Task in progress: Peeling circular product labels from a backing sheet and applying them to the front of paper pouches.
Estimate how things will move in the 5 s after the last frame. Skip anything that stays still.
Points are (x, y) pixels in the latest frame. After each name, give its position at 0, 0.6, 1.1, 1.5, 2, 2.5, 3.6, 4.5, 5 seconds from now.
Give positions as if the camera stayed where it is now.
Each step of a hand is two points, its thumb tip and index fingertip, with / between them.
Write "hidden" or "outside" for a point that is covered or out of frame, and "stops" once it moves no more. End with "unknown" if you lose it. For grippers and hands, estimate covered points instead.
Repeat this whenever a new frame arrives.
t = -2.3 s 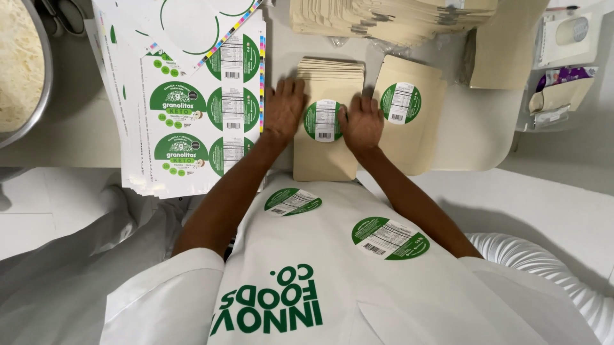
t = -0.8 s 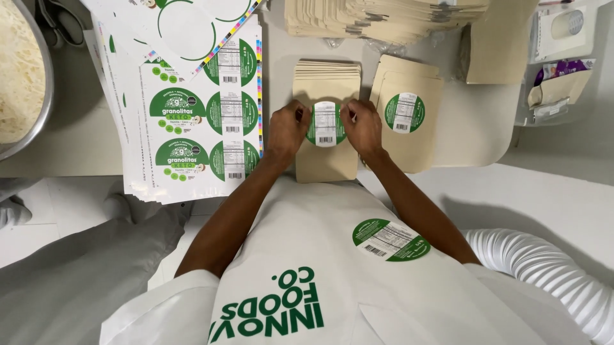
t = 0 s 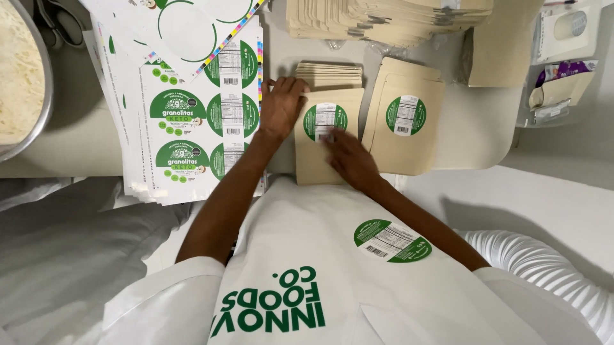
kraft paper pouch: (327, 136) (408, 120) (406, 119) (406, 119) (406, 119) hidden hidden hidden hidden
kraft paper pouch: hidden (327, 131) (327, 131) (327, 131) (328, 136) (405, 122) stops
printed label sheet: (201, 117) (201, 117) (201, 117) (201, 117) (201, 117) (205, 115) (249, 120) (276, 112) (268, 123)
round green nutrition label: (325, 122) (408, 111) (404, 111) (404, 111) (404, 111) hidden hidden hidden hidden
round green nutrition label: (392, 241) (388, 241) (332, 132) (326, 123) (326, 124) (407, 113) stops
round green nutrition label: (231, 161) (231, 161) (231, 161) (231, 161) (231, 161) hidden (290, 146) (279, 141) (369, 241)
round green nutrition label: (232, 114) (232, 114) (232, 114) (232, 114) (232, 114) (234, 115) (280, 100) (304, 92) (300, 102)
round green nutrition label: (231, 64) (231, 64) (231, 64) (231, 64) (231, 64) (231, 64) (257, 61) (276, 53) (276, 59)
left hand: (303, 100)/(304, 90) (377, 225)/(377, 220) (316, 115)/(314, 123) (315, 106)/(309, 101) (308, 99)/(307, 92) (274, 155)/(235, 122) (300, 168)/(298, 157) (272, 151)/(278, 151) (314, 142)/(304, 121)
right hand: (327, 157)/(325, 137) (428, 132)/(438, 130) (349, 115)/(349, 127) (343, 105)/(350, 119) (332, 153)/(342, 130) (431, 122)/(449, 117) (301, 165)/(296, 158) (344, 155)/(342, 149) (307, 141)/(303, 131)

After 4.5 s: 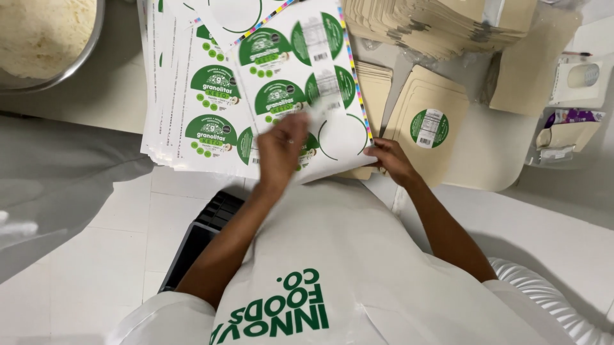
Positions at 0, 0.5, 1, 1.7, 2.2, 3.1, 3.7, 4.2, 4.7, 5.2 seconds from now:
kraft paper pouch: (372, 115) (372, 115) (372, 115) (372, 115) (372, 115) (372, 115) (372, 115) (372, 115) (361, 114) (432, 123)
printed label sheet: (305, 96) (304, 97) (327, 100) (333, 93) (334, 91) outside stops
round green nutrition label: (312, 115) (386, 212) stops
round green nutrition label: (330, 88) (328, 93) (316, 77) (309, 203) (309, 203) (309, 203) (309, 203) (309, 203) (309, 203) (318, 144)
round green nutrition label: (317, 39) (324, 38) (352, 26) (361, 30) (350, 9) (268, 34) (349, 114) (348, 113) (354, 117) (433, 114)
left hand: (306, 121)/(311, 123) (345, 122)/(339, 101) (290, 81)/(296, 76) (363, 77)/(371, 45) (318, 37)/(318, 23) (250, 59)/(244, 43) (338, 100)/(329, 109) (330, 88)/(334, 73) (338, 88)/(335, 73) (319, 119)/(318, 116)
right hand: (364, 149)/(361, 143) (338, 121)/(336, 112) (367, 121)/(365, 111) (366, 84)/(365, 66) (357, 71)/(361, 71) (325, 3)/(297, 45) (370, 102)/(370, 119) (362, 103)/(367, 99) (381, 127)/(386, 128) (420, 114)/(418, 117)

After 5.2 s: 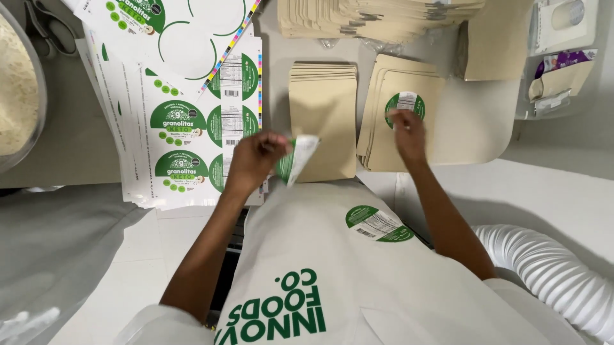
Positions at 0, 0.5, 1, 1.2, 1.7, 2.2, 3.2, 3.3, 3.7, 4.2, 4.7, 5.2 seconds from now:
kraft paper pouch: (323, 128) (323, 128) (323, 128) (329, 134) (405, 118) (404, 120) (404, 120) (404, 120) (404, 120) (404, 120) hidden hidden
kraft paper pouch: hidden hidden hidden hidden (324, 129) (324, 129) (324, 129) (324, 129) (324, 129) (329, 124) (412, 118) (407, 120)
printed label sheet: (187, 23) (187, 23) (187, 23) (187, 23) (187, 23) (187, 23) (187, 23) (187, 23) (187, 23) (187, 23) (171, 6) (160, 26)
printed label sheet: (204, 126) (204, 126) (204, 126) (204, 126) (204, 126) (204, 126) (204, 126) (204, 126) (204, 126) (204, 126) (204, 126) (216, 134)
round green nutrition label: (378, 223) (378, 223) (378, 223) (378, 223) (380, 208) (325, 123) (323, 121) (323, 121) (323, 121) (328, 114) (411, 110) (407, 110)
round green nutrition label: (297, 158) (323, 120) (321, 118) (328, 123) (404, 109) (403, 110) (403, 110) (403, 110) (403, 110) (403, 110) hidden hidden
round green nutrition label: (225, 173) (225, 173) (225, 173) (225, 173) (225, 173) (225, 173) (225, 173) (225, 173) (225, 173) (225, 173) (225, 173) (234, 186)
round green nutrition label: (232, 77) (232, 77) (232, 77) (232, 77) (232, 77) (232, 77) (232, 77) (232, 77) (232, 77) (232, 77) (232, 77) (247, 90)
left hand: (287, 147)/(286, 143) (308, 104)/(304, 106) (295, 95)/(296, 83) (305, 101)/(303, 94) (361, 185)/(368, 181) (308, 106)/(307, 108) (295, 93)/(297, 81) (294, 95)/(297, 86) (295, 95)/(296, 84) (304, 93)/(293, 87) (229, 24)/outside (274, 123)/(247, 90)
right hand: (392, 111)/(391, 112) (340, 100)/(345, 107) (319, 149)/(310, 132) (352, 139)/(369, 116) (430, 118)/(443, 115) (345, 106)/(347, 117) (331, 156)/(328, 133) (331, 157)/(327, 134) (332, 158)/(327, 134) (357, 125)/(363, 131) (435, 129)/(437, 128) (382, 110)/(391, 104)

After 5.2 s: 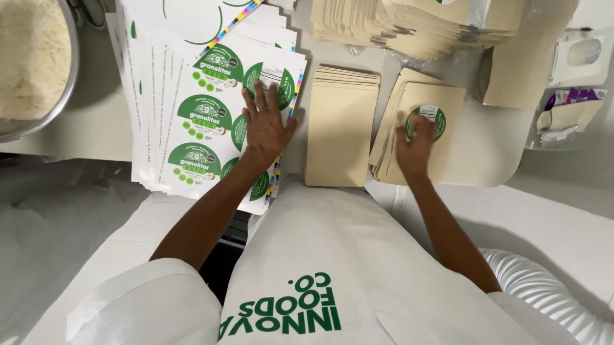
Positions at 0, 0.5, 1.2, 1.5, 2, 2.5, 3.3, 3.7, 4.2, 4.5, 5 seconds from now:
printed label sheet: (230, 125) (239, 119) (265, 111) (286, 113) (281, 122) (299, 115) (298, 133) (278, 81) (211, 14) (218, 24) (218, 24)
round green nutrition label: (246, 179) (271, 166) (299, 144) (301, 156) (377, 251) stops
round green nutrition label: hidden hidden (294, 96) (315, 98) (309, 102) (263, 97) (298, 217) stops
round green nutrition label: (269, 86) (260, 59) (278, 53) (296, 53) (295, 63) (317, 50) (322, 84) (117, 23) (190, 99) (290, 124) (336, 136)
left hand: (293, 122)/(272, 86) (279, 79)/(269, 60) (294, 158)/(297, 152) (293, 165)/(290, 180) (326, 141)/(320, 122) (245, 138)/(251, 150) (316, 114)/(325, 107) (58, 33)/(71, 23) (156, 118)/(154, 102) (286, 143)/(294, 138) (323, 123)/(316, 126)
right hand: (401, 124)/(411, 118) (288, 171)/(296, 171) (316, 163)/(311, 156) (350, 167)/(347, 162) (321, 145)/(317, 136) (351, 141)/(348, 130) (328, 117)/(324, 105) (318, 55)/(324, 40) (274, 9)/(274, 11) (315, 108)/(307, 125) (359, 130)/(360, 139)

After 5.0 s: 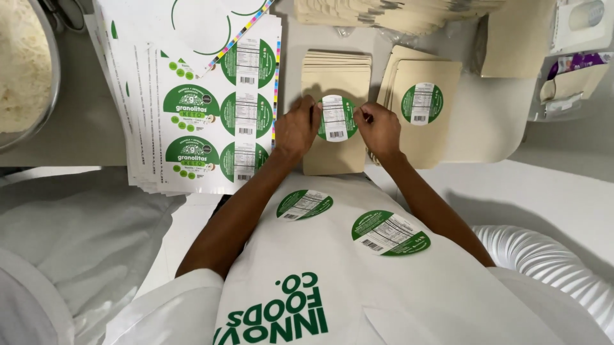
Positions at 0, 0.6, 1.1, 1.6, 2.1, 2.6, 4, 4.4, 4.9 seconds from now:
kraft paper pouch: (335, 123) (335, 123) (355, 115) (424, 113) (424, 113) (424, 113) hidden hidden hidden
kraft paper pouch: hidden hidden hidden hidden hidden hidden (335, 122) (335, 122) (408, 107)
round green nutrition label: (390, 233) (390, 233) (390, 233) (390, 233) (390, 233) (390, 233) (333, 112) (333, 109) (404, 98)
round green nutrition label: (304, 204) (304, 204) (304, 204) (307, 147) (333, 110) (422, 104) (422, 104) (422, 104) hidden
round green nutrition label: (335, 118) (333, 112) (355, 107) (425, 102) (425, 102) (425, 102) hidden hidden hidden
left hand: (320, 105)/(313, 109) (311, 85)/(312, 69) (304, 106)/(300, 97) (299, 135)/(296, 129) (320, 92)/(318, 93) (300, 81)/(306, 71) (322, 94)/(318, 96) (311, 85)/(315, 72) (280, 112)/(254, 88)
right hand: (358, 110)/(360, 119) (329, 114)/(335, 91) (383, 121)/(386, 120) (402, 109)/(399, 111) (354, 95)/(357, 104) (325, 147)/(317, 125) (346, 96)/(351, 102) (318, 139)/(313, 117) (435, 111)/(439, 109)

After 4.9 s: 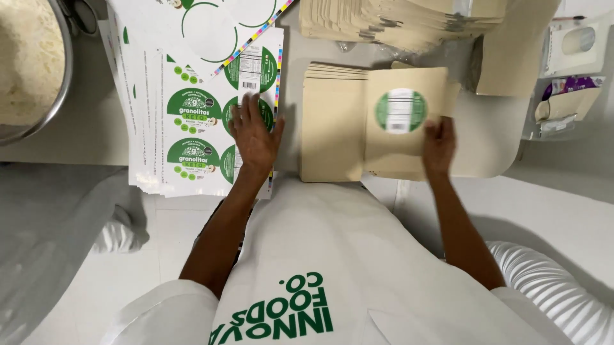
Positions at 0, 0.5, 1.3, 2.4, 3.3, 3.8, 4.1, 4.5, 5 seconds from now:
kraft paper pouch: (404, 120) (418, 141) stops
printed label sheet: (220, 113) (228, 123) (250, 128) (277, 128) (286, 133) (302, 117) (307, 125) (319, 129) (234, 49)
round green nutrition label: (400, 111) (416, 132) stops
round green nutrition label: (236, 164) (252, 164) (282, 165) (380, 275) stops
round green nutrition label: (248, 115) (257, 118) (277, 123) (303, 119) (312, 121) (299, 248) (289, 243) stops
round green nutrition label: (250, 69) (256, 69) (268, 71) (290, 65) (300, 76) (318, 57) (326, 55) (343, 59) (98, 59)
left hand: (280, 119)/(256, 96) (271, 120)/(269, 107) (275, 167)/(279, 161) (324, 151)/(318, 125) (309, 131)/(307, 130) (292, 260)/(297, 238) (327, 109)/(322, 70) (332, 95)/(338, 80) (59, 106)/(79, 89)
right hand: (431, 124)/(434, 123) (302, 150)/(300, 150) (290, 172)/(289, 164) (320, 144)/(315, 125) (327, 145)/(325, 139) (328, 97)/(336, 101) (341, 106)/(335, 91) (345, 106)/(338, 92) (308, 43)/(308, 50)

